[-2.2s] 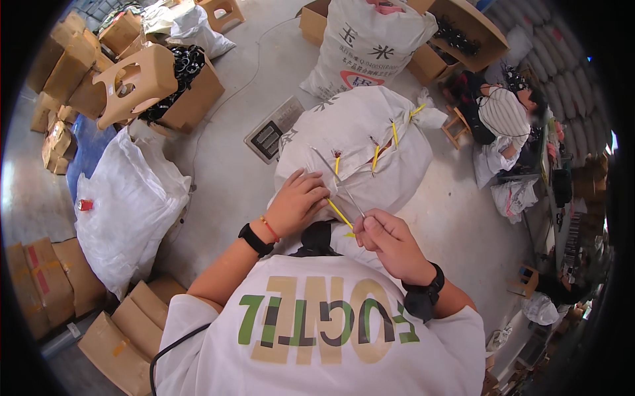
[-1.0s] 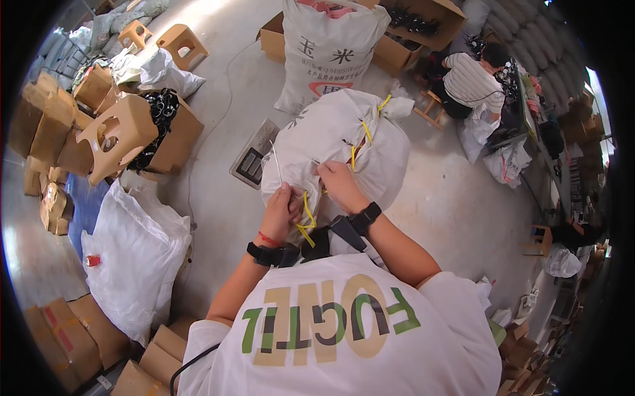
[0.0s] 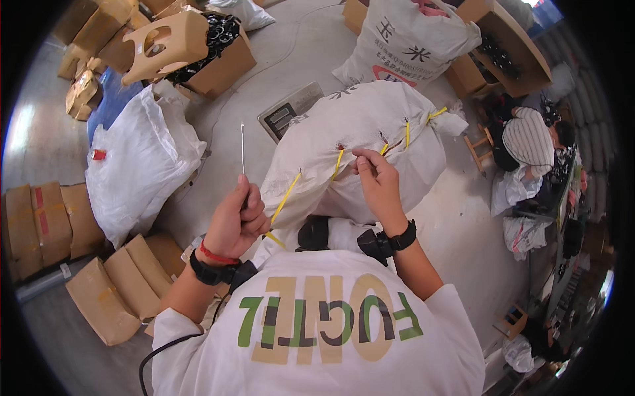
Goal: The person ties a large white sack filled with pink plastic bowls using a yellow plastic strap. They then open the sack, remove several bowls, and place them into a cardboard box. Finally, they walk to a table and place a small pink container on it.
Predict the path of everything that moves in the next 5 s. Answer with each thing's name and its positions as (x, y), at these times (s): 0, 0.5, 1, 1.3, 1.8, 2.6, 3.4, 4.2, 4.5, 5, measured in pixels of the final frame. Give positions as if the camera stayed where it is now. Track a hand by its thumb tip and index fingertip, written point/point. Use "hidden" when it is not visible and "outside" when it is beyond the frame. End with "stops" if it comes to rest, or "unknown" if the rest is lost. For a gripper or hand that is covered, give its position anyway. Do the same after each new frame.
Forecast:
long metal sack needle: (243, 153) (192, 184) (481, 132) hidden hidden (411, 161) hidden hidden hidden hidden
yellow plastic strap: (284, 201) (289, 226) (382, 157) (384, 165) (366, 141) (366, 141) (345, 112) (300, 188) (278, 148) (298, 144)
white sack with stitched top: (359, 153) (372, 167) (364, 162) (360, 159) (359, 163) (361, 157) (353, 154) (371, 161) (370, 161) (367, 150)
left hand: (237, 174)/(247, 204) (226, 206)/(264, 223) (327, 223)/(325, 184) (286, 210)/(291, 199) (258, 206)/(261, 191) (300, 222)/(289, 174) (312, 192)/(317, 190) (329, 143)/(320, 151) (334, 185)/(322, 182) (326, 218)/(327, 206)
right hand: (362, 158)/(356, 152) (310, 223)/(286, 199) (441, 156)/(429, 154) (449, 167)/(436, 169) (492, 209)/(484, 203) (409, 168)/(414, 177) (333, 124)/(327, 124) (253, 218)/(254, 217) (264, 143)/(266, 139) (264, 215)/(261, 201)

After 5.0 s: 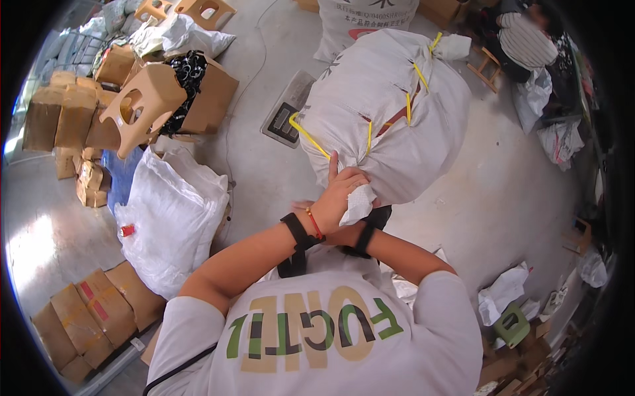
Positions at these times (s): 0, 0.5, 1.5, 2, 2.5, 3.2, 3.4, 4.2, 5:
yellow plastic strap: (311, 139) (280, 129) (351, 203) (276, 109) (324, 107) (356, 99) (365, 100) (399, 142) (371, 172)
white sack with stitched top: (385, 114) (379, 93) (403, 123) (402, 121) (383, 107) (386, 105) (389, 106) (395, 108) (389, 100)
left hand: (373, 205)/(369, 192) (377, 209)/(371, 195) (355, 125)/(354, 136) (382, 175)/(370, 181) (357, 202)/(373, 186) (326, 155)/(335, 175) (316, 147)/(326, 168) (358, 186)/(348, 161) (361, 159)/(356, 148)
right hand: (308, 226)/(299, 213) (305, 147)/(312, 133) (341, 233)/(332, 228) (298, 123)/(298, 115) (386, 203)/(386, 205) (368, 129)/(358, 138) (382, 144)/(370, 153) (404, 164)/(390, 173) (376, 140)/(383, 143)

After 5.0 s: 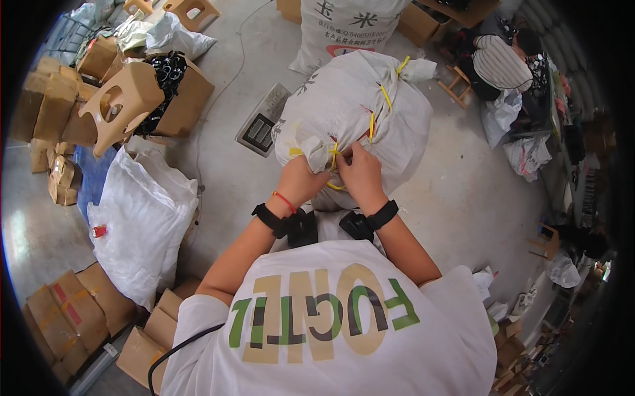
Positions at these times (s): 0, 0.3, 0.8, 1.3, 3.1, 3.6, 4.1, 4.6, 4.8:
yellow plastic strap: (334, 184) (337, 180) (346, 150) (341, 154) (310, 192) (358, 184) (298, 184) (335, 171) (316, 131)
white sack with stitched top: (355, 121) (353, 121) (348, 120) (347, 120) (350, 137) (363, 127) (365, 126) (363, 117) (360, 114)
left hand: (326, 173)/(322, 163) (328, 172)/(328, 160) (330, 172)/(332, 162) (330, 171)/(333, 156) (328, 169)/(318, 169) (333, 143)/(322, 134) (340, 128)/(326, 124) (336, 153)/(325, 144) (333, 162)/(325, 148)
right hand: (341, 157)/(346, 159) (340, 165)/(337, 162) (342, 160)/(336, 164) (339, 162)/(332, 166) (280, 221)/(288, 220) (358, 170)/(344, 182) (316, 195)/(312, 198) (340, 135)/(340, 129) (333, 150)/(332, 140)

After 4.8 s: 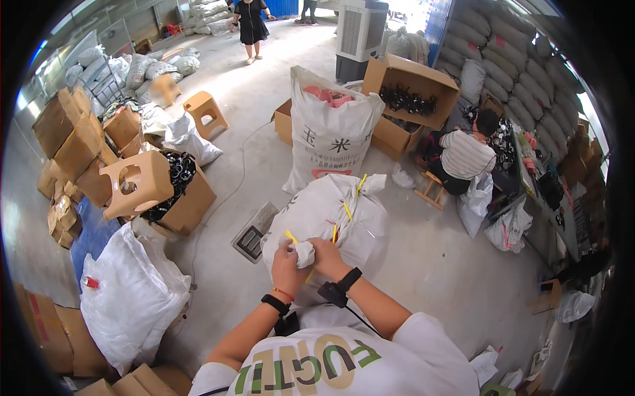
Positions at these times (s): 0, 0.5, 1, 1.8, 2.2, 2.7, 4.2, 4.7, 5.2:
yellow plastic strap: (294, 240) (305, 274) (300, 261) (293, 278) (289, 272) (282, 264) (310, 322) stops
white sack with stitched top: (327, 226) (329, 227) (323, 228) (332, 234) (333, 237) (337, 241) (327, 232) (328, 236) (313, 285)
left hand: (307, 264)/(300, 253) (305, 262)/(302, 250) (298, 256)/(297, 245) (287, 257)/(289, 252) (289, 255)/(292, 251) (290, 257)/(291, 254) (298, 275)/(279, 269) (288, 270)/(293, 277) (276, 317)/(289, 327)
right hand: (306, 255)/(306, 247) (311, 255)/(310, 249) (306, 259)/(306, 256) (298, 257)/(303, 256) (278, 270)/(277, 275) (405, 234)/(403, 223) (377, 241)/(374, 237) (367, 197)/(374, 196) (382, 228)/(384, 239)

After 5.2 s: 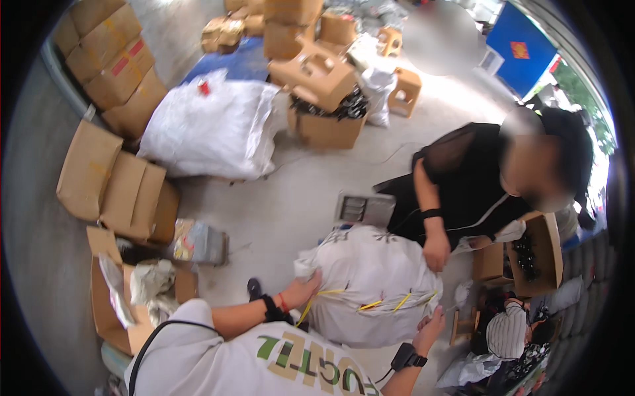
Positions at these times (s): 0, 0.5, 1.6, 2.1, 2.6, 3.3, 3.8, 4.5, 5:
long metal sack needle: hidden hidden (260, 228) (297, 339) (319, 390) (455, 320) hidden hidden hidden
white sack with stitched top: (369, 285) (288, 294) (242, 193) (246, 173) stops
open white sack of pink bowls: (501, 234) (501, 234) (501, 234) (501, 234) (501, 234) (501, 234) (530, 192) (518, 183) (518, 224)
left hand: (318, 271)/(315, 287) (239, 278)/(241, 286) (209, 195)/(208, 178) (243, 212)/(243, 204) (347, 297)/(347, 291) (440, 247)/(430, 248) (452, 213)/(444, 220) (470, 163)/(469, 166) (459, 203)/(462, 208)
right hand: (440, 307)/(432, 315) (368, 346)/(374, 350) (259, 243)/(259, 243) (309, 389)/(306, 386) (314, 391)/(310, 391) (461, 317)/(455, 325) (505, 232)/(510, 232) (509, 253)/(506, 250) (503, 288)/(500, 282)

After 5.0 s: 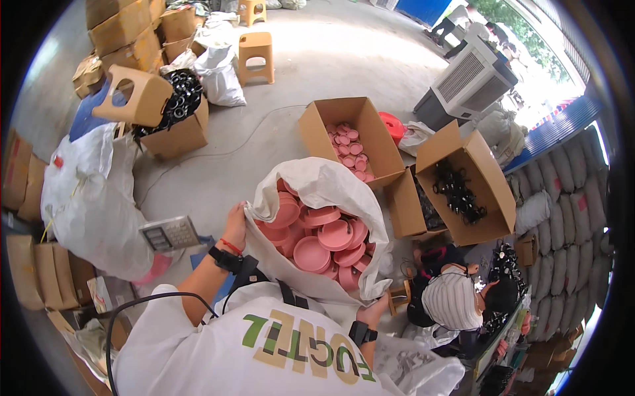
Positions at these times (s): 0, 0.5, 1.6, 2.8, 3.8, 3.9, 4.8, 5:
long metal sack needle: hidden hidden hidden (251, 350) outside outside outside outside
open white sack of pink bowls: (317, 233) (316, 314) (217, 349) (164, 336) (162, 352) stops
pink plastic bowl with dark handle: (335, 235) (335, 235) (335, 235) (335, 235) (335, 235) (335, 235) (196, 273) (192, 293)
left hand: (243, 204)/(251, 209) (236, 314)/(246, 313) (158, 391)/(166, 389) (127, 371)/(128, 363) outside outside outside outside
right hand: (386, 289)/(379, 281) (391, 365)/(383, 356) (322, 394)/(312, 392) (232, 349)/(227, 348) outside/(209, 390) outside (163, 338)/(164, 325) (159, 360)/(159, 351)

